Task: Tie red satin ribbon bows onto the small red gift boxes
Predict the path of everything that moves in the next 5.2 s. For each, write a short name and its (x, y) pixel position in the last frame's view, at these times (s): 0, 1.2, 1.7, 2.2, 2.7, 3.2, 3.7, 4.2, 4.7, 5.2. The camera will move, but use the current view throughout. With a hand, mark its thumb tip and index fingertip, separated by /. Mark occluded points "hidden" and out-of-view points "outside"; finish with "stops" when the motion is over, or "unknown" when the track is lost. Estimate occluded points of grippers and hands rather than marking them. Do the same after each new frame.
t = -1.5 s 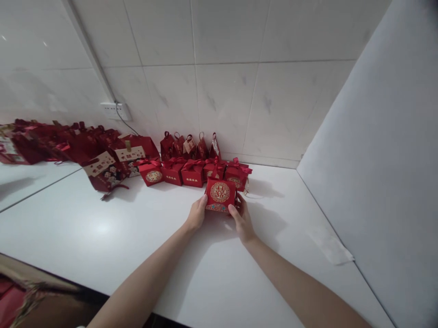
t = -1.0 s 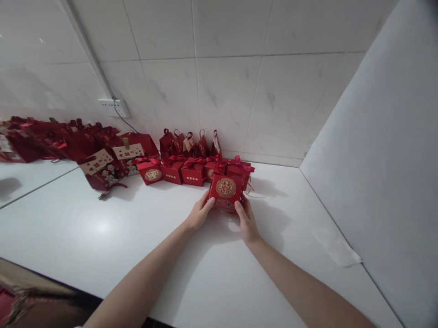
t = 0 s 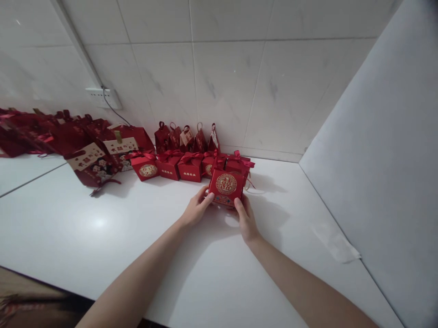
red gift box with gold emblem and patterned border: (227, 188) (225, 191) (229, 189) (221, 186) (225, 190) (219, 193) (223, 197) (223, 197) (226, 200) (230, 199)
left hand: (213, 193)/(216, 185) (224, 206)/(214, 184) (222, 202)/(213, 180) (201, 183)/(218, 187) (208, 186)/(218, 187) (212, 196)/(222, 190) (214, 194)/(232, 200) (213, 194)/(235, 205) (217, 196)/(238, 204) (212, 194)/(234, 196)
right hand: (237, 197)/(235, 191) (228, 203)/(240, 186) (229, 203)/(247, 188) (230, 211)/(241, 186) (230, 208)/(236, 190) (235, 208)/(238, 191) (232, 211)/(246, 187) (232, 210)/(244, 187) (225, 215)/(250, 187) (228, 212)/(250, 187)

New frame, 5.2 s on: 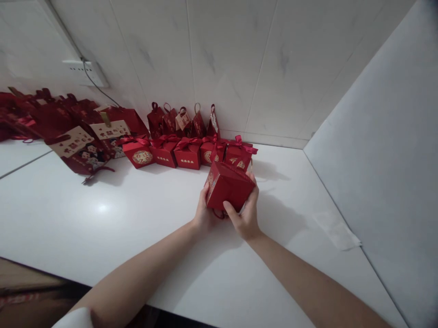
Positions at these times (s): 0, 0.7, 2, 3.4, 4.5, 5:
red gift box with gold emblem and patterned border: (229, 188) (222, 181) (217, 185) (197, 208) (197, 200) (195, 207)
right hand: (226, 202)/(251, 175) (246, 193)/(243, 175) (239, 189)/(237, 179) (216, 214)/(213, 200) (177, 256)/(171, 232) (208, 276)/(203, 252)

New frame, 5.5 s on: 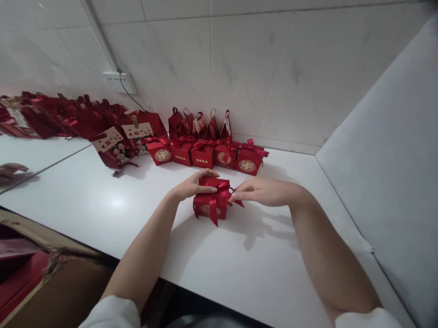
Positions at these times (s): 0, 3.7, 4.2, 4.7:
right hand: (232, 199)/(237, 209) (254, 194)/(253, 189) (257, 192)/(254, 187) (263, 192)/(257, 186)

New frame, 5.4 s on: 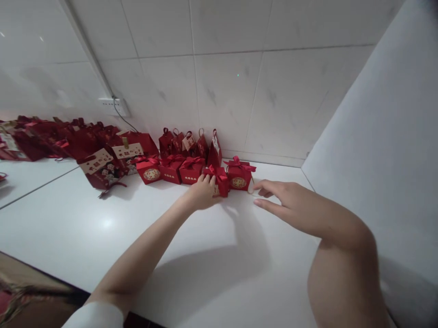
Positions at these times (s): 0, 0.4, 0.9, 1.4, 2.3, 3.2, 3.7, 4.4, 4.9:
red gift box with satin bow and red cord: (218, 182) (215, 209) (215, 214) (215, 233) (210, 227) (204, 229) stops
left hand: (222, 198)/(216, 179) (213, 206)/(213, 194) (205, 204)/(204, 200) (206, 219)/(195, 223) (209, 226)/(191, 225) (202, 216)/(191, 225) (198, 221)/(191, 225) (199, 221)/(189, 227) (201, 222)/(194, 226)
right hand: (257, 198)/(252, 197) (248, 203)/(243, 198) (234, 201)/(235, 203) (244, 206)/(245, 212) (193, 263)/(191, 257) (208, 242)/(201, 238) (217, 216)/(213, 215) (219, 215)/(226, 220) (217, 220)/(227, 228)

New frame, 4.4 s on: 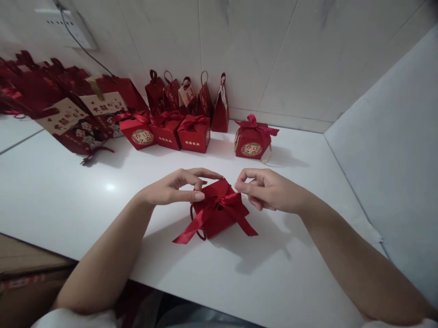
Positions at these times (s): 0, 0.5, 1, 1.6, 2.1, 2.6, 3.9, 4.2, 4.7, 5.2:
red gift box with satin bow and red cord: (218, 209) (218, 209) (217, 209) (216, 210) (216, 217) (219, 220) (219, 199) (221, 197) stops
left hand: (205, 198)/(191, 205) (208, 198)/(198, 203) (206, 194)/(195, 205) (207, 205)/(186, 205) (203, 210)/(179, 211) (218, 202)/(192, 212) (215, 190)/(202, 202) (223, 198)/(210, 202) (224, 197)/(214, 201) (222, 203)/(211, 204)
right hand: (234, 190)/(240, 195) (232, 198)/(242, 205) (233, 207)/(254, 211) (237, 210)/(259, 218) (242, 222)/(258, 226) (245, 221)/(264, 224) (211, 229)/(200, 226) (210, 221)/(209, 223) (209, 222)/(204, 226) (211, 267)/(195, 241)

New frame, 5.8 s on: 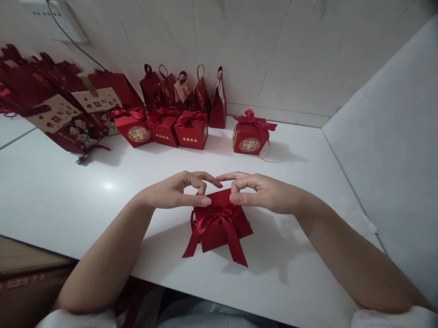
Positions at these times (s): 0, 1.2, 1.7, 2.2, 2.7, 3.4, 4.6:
red gift box with satin bow and red cord: (220, 219) (224, 214) (222, 212) (219, 211) (219, 211) (221, 208) (221, 213)
left hand: (212, 202)/(195, 206) (225, 210)/(222, 208) (200, 205)/(193, 202) (205, 202)/(184, 202) (205, 203)/(186, 206) (219, 197)/(195, 194) (220, 211)/(197, 201)
right hand: (228, 199)/(233, 209) (233, 199)/(245, 210) (235, 206)/(245, 213) (233, 205)/(242, 215) (236, 205)/(235, 213) (226, 189)/(227, 188) (243, 214)/(246, 220)

